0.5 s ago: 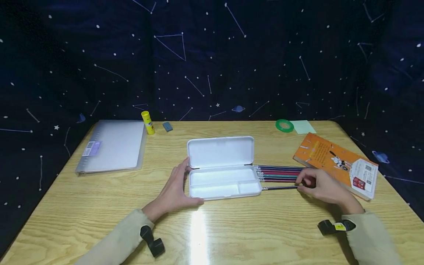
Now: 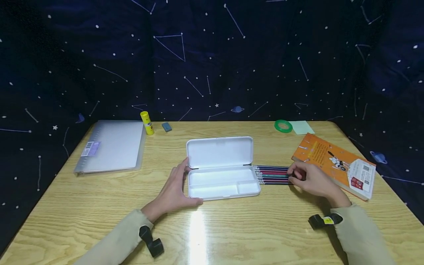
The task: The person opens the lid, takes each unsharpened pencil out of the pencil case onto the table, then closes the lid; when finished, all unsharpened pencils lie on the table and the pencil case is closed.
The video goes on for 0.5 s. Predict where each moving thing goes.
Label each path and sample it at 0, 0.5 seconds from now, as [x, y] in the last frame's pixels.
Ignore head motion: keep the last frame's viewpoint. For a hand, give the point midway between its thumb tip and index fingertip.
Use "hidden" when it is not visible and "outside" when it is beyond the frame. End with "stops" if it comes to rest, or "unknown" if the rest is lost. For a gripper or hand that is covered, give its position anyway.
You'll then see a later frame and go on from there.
right hand: [291, 177] [260, 141]

